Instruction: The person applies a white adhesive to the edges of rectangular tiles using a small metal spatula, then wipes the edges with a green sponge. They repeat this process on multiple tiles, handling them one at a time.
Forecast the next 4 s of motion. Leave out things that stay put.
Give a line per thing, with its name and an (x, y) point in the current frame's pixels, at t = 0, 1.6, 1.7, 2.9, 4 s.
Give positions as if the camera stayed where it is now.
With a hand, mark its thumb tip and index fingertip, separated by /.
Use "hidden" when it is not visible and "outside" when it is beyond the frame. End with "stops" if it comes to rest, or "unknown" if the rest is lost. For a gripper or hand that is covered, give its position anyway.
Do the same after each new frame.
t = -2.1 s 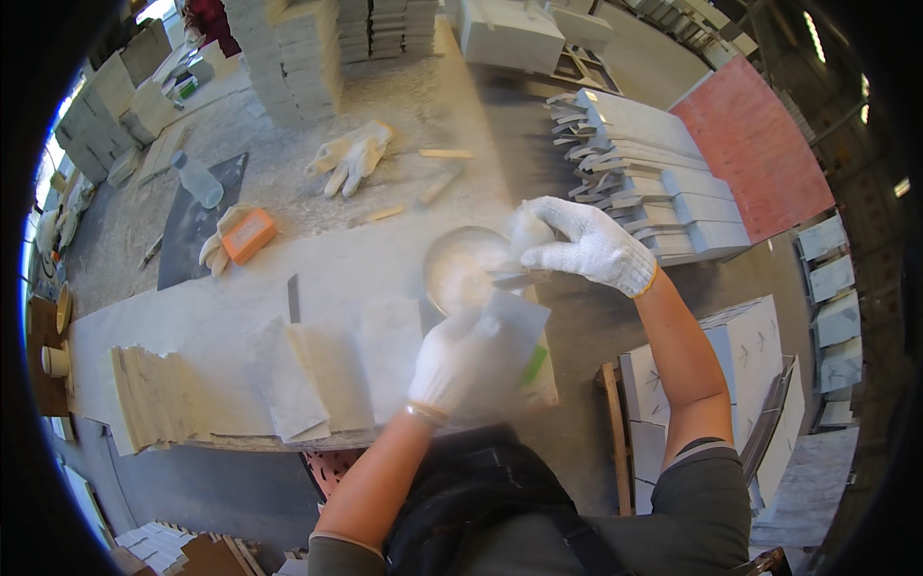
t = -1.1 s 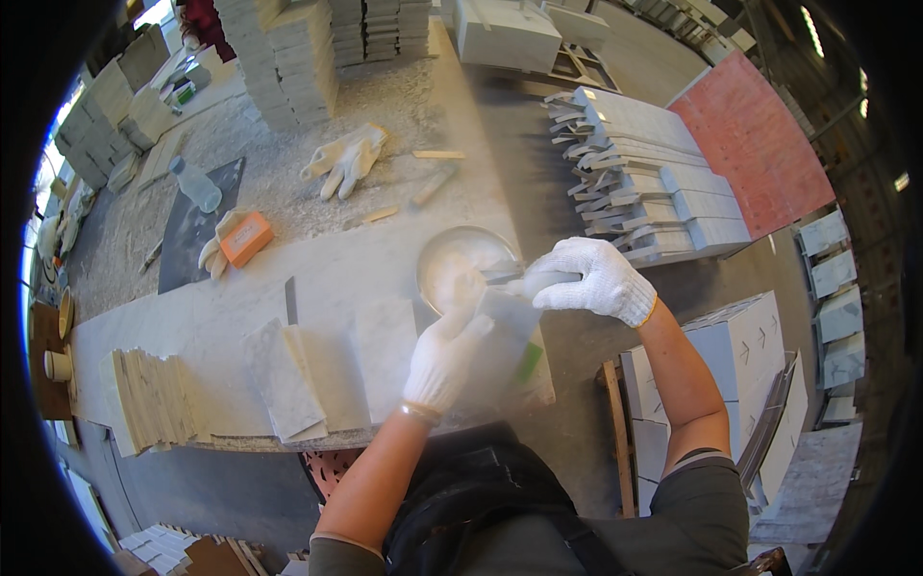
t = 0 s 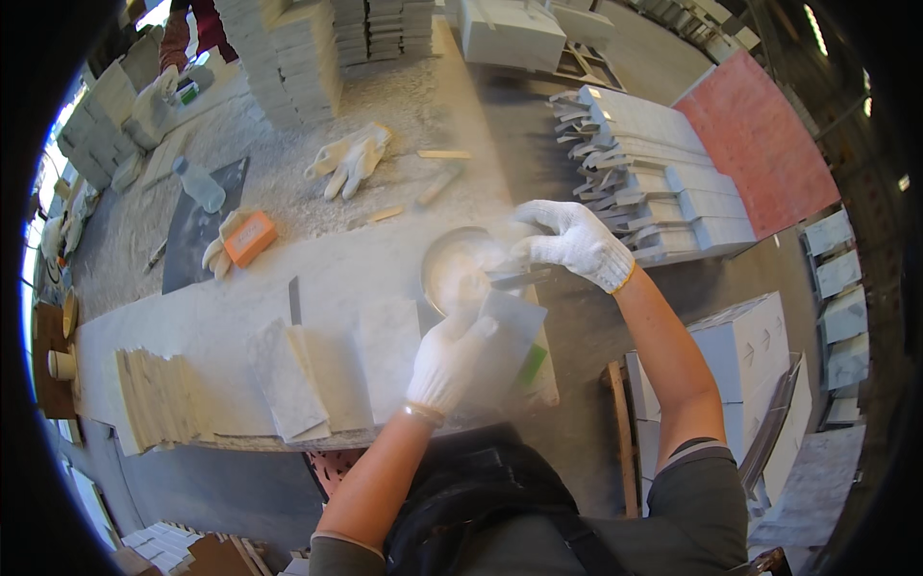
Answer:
rectangular white marble tile: (495, 350) (482, 368) (482, 368) (476, 359) (400, 385)
small metal spatula: (515, 269) (517, 277) (517, 279) (519, 280) (561, 318)
left hand: (490, 326)/(483, 314) (480, 353)/(479, 326) (479, 350)/(480, 326) (461, 340)/(470, 326) (393, 363)/(398, 343)
right hand: (512, 258)/(506, 222) (528, 278)/(534, 244) (531, 281)/(535, 249) (536, 290)/(532, 274) (572, 344)/(571, 331)

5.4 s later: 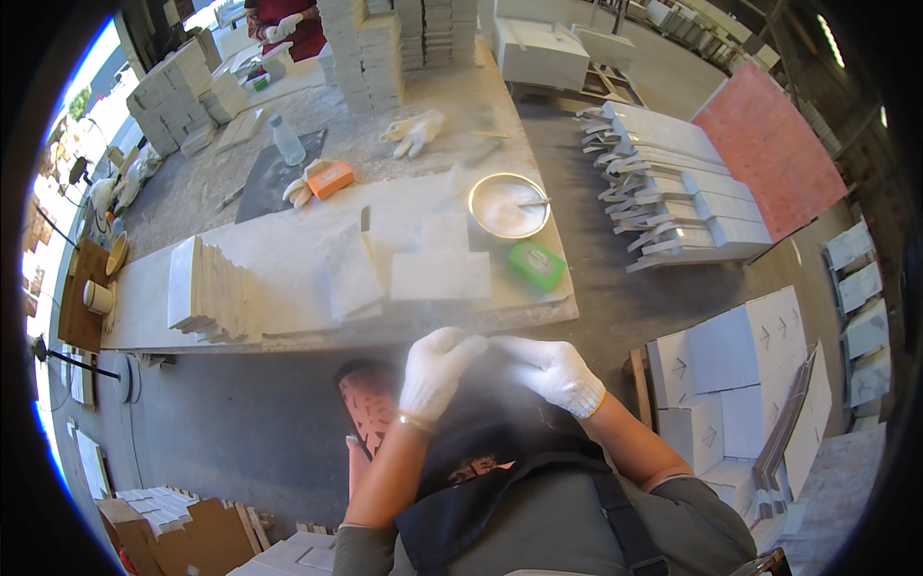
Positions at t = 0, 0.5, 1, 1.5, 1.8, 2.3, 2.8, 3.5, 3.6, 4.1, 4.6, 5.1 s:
rectangular white marble tile: (441, 275) (444, 279) (460, 274) stops
small metal spatula: (493, 350) (534, 298) (506, 264) (484, 282) (485, 279) (487, 281) (494, 287) (474, 303) (493, 275) stops
left hand: (480, 338)/(475, 347) (447, 295)/(428, 270) (457, 260)/(461, 242) (456, 255)/(465, 233) (457, 254)/(462, 243) stops
right hand: (508, 371)/(498, 337) (541, 315)/(538, 319) (522, 273)/(510, 255) (508, 282)/(490, 271) (507, 279)/(489, 267) (513, 282)/(492, 272) (514, 290)/(501, 277) (495, 307)/(483, 291) (507, 290)/(498, 272) (517, 289)/(507, 272) stops

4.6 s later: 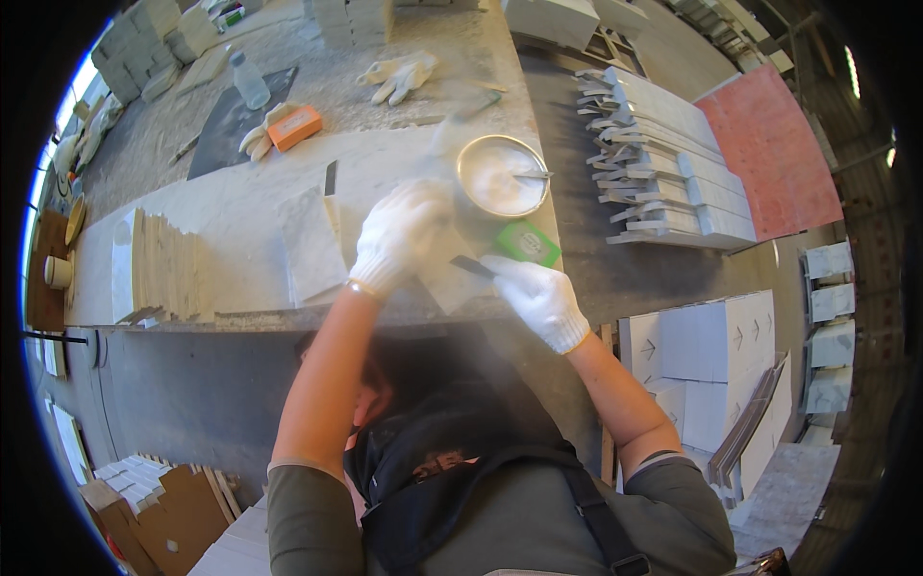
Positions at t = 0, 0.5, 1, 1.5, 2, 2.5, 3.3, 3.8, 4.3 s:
rectangular white marble tile: (438, 259) (439, 257) (442, 256) (442, 259) (428, 270) (424, 274) (428, 263) (431, 266) (428, 283)
small metal spatula: (479, 268) (478, 265) (450, 296) (487, 283) (516, 255) (521, 239) (528, 207) (532, 192) (543, 199)
left hand: (437, 224)/(444, 215) (437, 224)/(442, 214) (438, 225)/(445, 215) (430, 223)/(437, 211) (430, 311)/(433, 228) (443, 314)/(430, 244) (451, 310)/(443, 242) (448, 325)/(454, 255) (445, 324)/(447, 242)
right hand: (502, 280)/(491, 258) (499, 282)/(489, 261) (476, 301)/(470, 282) (504, 307)/(498, 278) (529, 271)/(521, 251) (532, 256)/(530, 231) (544, 220)/(541, 204) (542, 195)/(535, 191) (509, 270)/(525, 237)

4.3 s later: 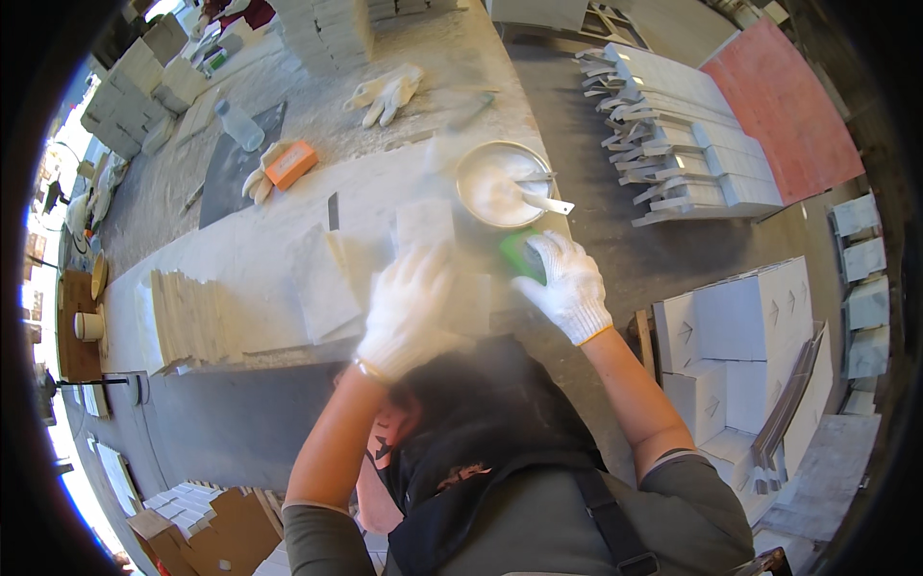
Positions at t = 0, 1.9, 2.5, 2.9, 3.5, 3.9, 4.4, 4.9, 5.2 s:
green sponge block: (525, 256) (499, 293) (500, 277) (506, 272) (493, 272) (494, 270) (497, 270) (517, 290) (507, 288)
left hand: (462, 343)/(454, 262) (478, 322)/(462, 268) (473, 328)/(454, 267) (475, 326)/(453, 268) (472, 322)/(454, 267) (471, 324)/(453, 267) (472, 331)/(461, 269) (434, 313)/(468, 283) (443, 281)/(436, 239)
right hand: (523, 280)/(536, 243) (502, 288)/(514, 252) (501, 280)/(517, 240) (502, 278)/(517, 237) (493, 281)/(510, 238) (494, 274)/(502, 241) (498, 270)/(503, 242) (526, 279)/(518, 255) (516, 283)/(509, 256)

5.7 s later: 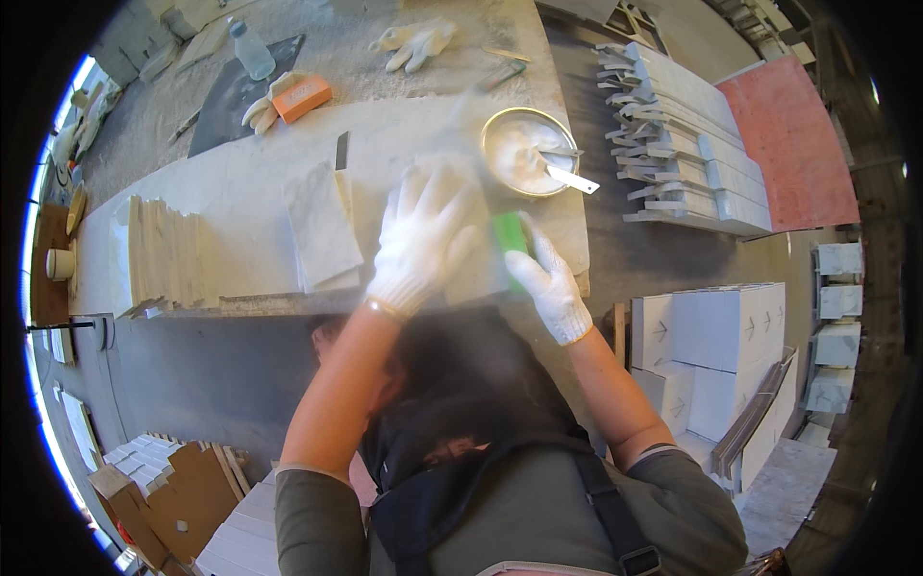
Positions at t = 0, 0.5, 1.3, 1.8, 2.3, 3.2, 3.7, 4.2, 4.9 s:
green sponge block: (512, 246) (521, 257) (517, 246) (520, 257) (524, 257) (505, 225) (505, 210) (508, 217) (524, 232)
right hand: (511, 256)/(519, 216) (516, 268)/(526, 221) (509, 257)/(524, 212) (516, 266)/(527, 219) (517, 257)/(518, 232) (496, 246)/(512, 201) (510, 249)/(507, 201) (524, 254)/(503, 229) (501, 308)/(479, 287)

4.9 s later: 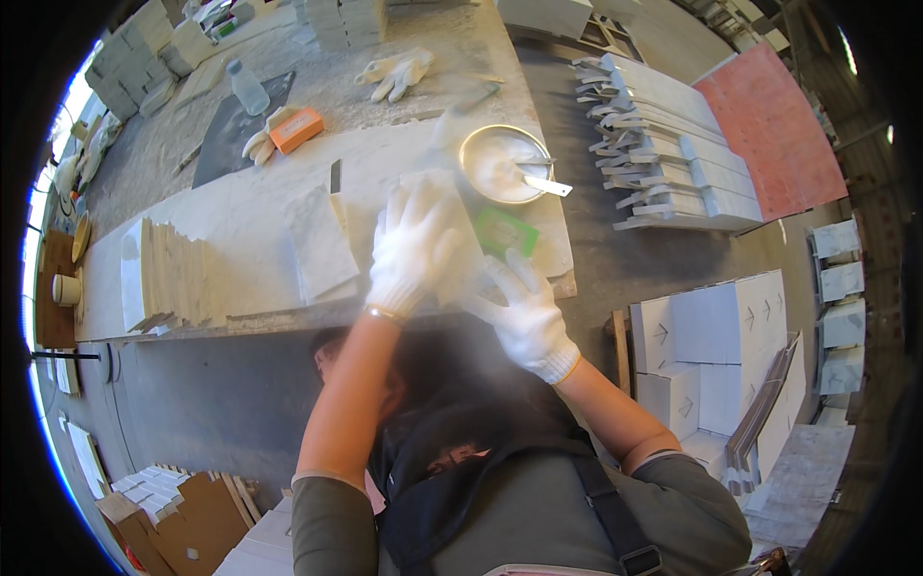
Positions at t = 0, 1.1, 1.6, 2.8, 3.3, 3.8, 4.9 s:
small metal spatula: (547, 186) (547, 186) (547, 186) (545, 185) (532, 178) (532, 175) (475, 243)
right hand: (491, 312)/(468, 292) (492, 274)/(492, 260) (477, 295)/(480, 278) (566, 208)/(561, 189) (535, 181)/(530, 175) (530, 209)/(518, 196) (499, 247)/(472, 244)

